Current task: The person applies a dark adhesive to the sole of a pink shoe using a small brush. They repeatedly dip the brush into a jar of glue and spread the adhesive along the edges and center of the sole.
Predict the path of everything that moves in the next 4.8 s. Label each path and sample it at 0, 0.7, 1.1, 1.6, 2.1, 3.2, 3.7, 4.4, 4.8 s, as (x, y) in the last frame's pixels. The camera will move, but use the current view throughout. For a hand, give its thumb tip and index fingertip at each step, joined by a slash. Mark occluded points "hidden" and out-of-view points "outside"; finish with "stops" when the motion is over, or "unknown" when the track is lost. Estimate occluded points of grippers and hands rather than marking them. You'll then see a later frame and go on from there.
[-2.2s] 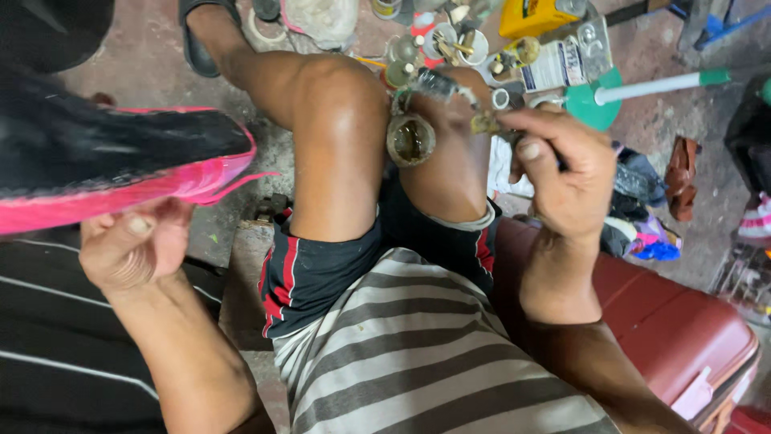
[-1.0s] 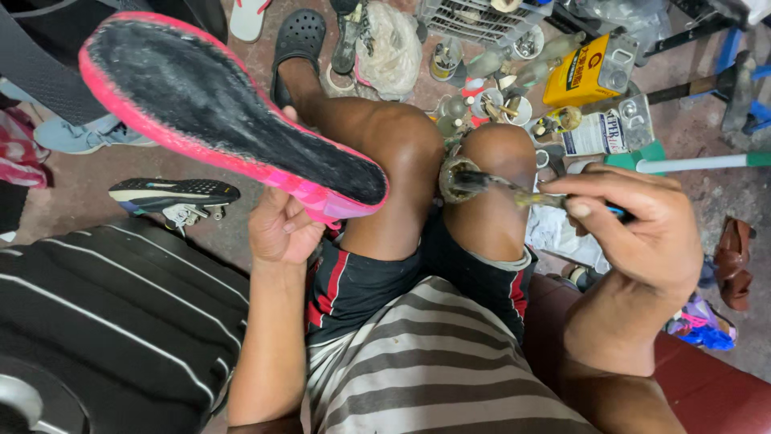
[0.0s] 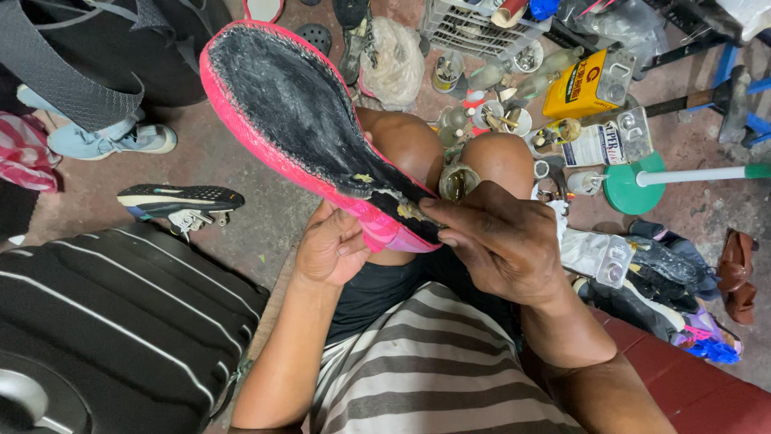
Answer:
pink shoe with black sole: (313, 142) (329, 138) (330, 136) (339, 136) (341, 134) (264, 160) (286, 135) (394, 185) (391, 186)
small glue brush: (412, 209) (411, 198) (414, 203) (400, 184) (399, 178) (520, 199) (503, 193) (486, 138) (462, 158)
left hand: (350, 207)/(360, 158) (365, 205)/(372, 174) (366, 204)/(372, 172) (377, 199)/(363, 151) (379, 196)/(363, 143) (305, 203)/(297, 164) (321, 197)/(315, 160) (390, 241)/(394, 170) (387, 239)/(390, 169)
right hand: (436, 234)/(430, 203) (430, 224)/(432, 193) (436, 228)/(438, 198) (422, 211)/(423, 180) (425, 206)/(421, 177) (535, 224)/(535, 205) (513, 203)/(508, 192) (510, 152)/(515, 118) (494, 166)/(493, 137)

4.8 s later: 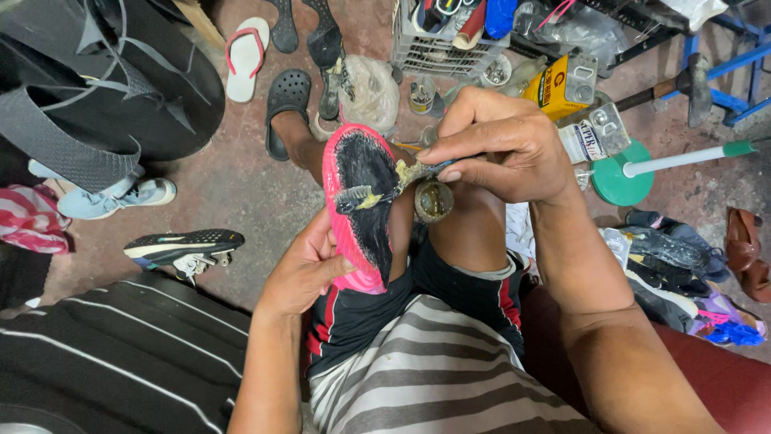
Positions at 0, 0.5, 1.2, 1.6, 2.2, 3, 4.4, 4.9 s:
pink shoe with black sole: (359, 210) (353, 205) (348, 200) (350, 201) (331, 205) (319, 199) (209, 199) (223, 184)
small glue brush: (407, 177) (409, 213) (400, 185) (403, 169) (408, 150) (428, 166) (428, 165) (449, 179)
left hand: (358, 260)/(358, 193) (354, 259)/(355, 196) (351, 254)/(350, 195) (353, 258)/(345, 194) (339, 249)/(313, 187) (317, 236)/(263, 181) (252, 232)/(263, 195) (245, 223)/(263, 183)
right hand: (439, 181)/(430, 156) (442, 204)/(427, 186) (431, 192)/(416, 165) (429, 179)/(413, 152) (435, 163)/(425, 135) (449, 180)/(444, 156) (461, 179)/(440, 161) (454, 201)/(459, 200)

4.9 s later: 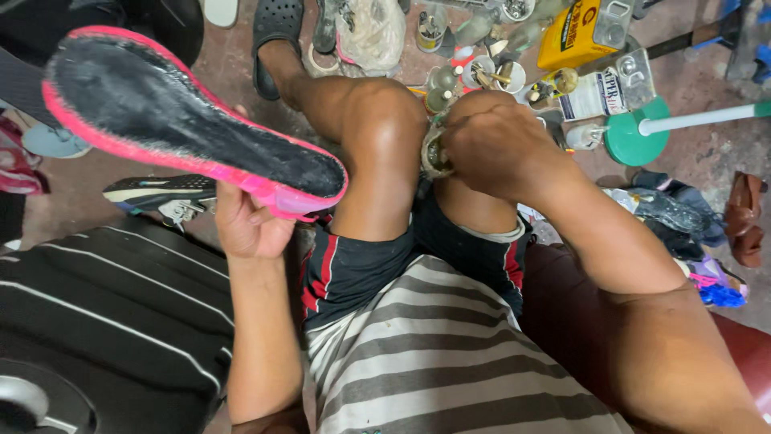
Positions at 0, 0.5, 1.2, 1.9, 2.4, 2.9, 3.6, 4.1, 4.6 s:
pink shoe with black sole: (193, 127) (227, 137) (264, 159) (281, 228) (269, 208) (219, 143) outside (615, 4) outside
small glue brush: (464, 125) (482, 140) (339, 113) (307, 91) (280, 158) (314, 98) (255, 98) (329, 117) (377, 144)
left hand: (223, 174)/(241, 127) (274, 197)/(270, 153) (294, 203)/(281, 170) (350, 167)/(327, 123) (339, 163)/(306, 106) (303, 152)/(259, 77) (278, 92)/(304, 86) (386, 153)/(359, 126) (414, 195)/(397, 141)
right hand: (462, 151)/(467, 150) (507, 131)/(485, 120) (391, 153)/(355, 121) (350, 143)/(356, 127) (347, 174)/(327, 154) (330, 206)/(344, 124) (508, 127)/(485, 113) (594, 133)/(578, 124) (608, 75)/(590, 69)

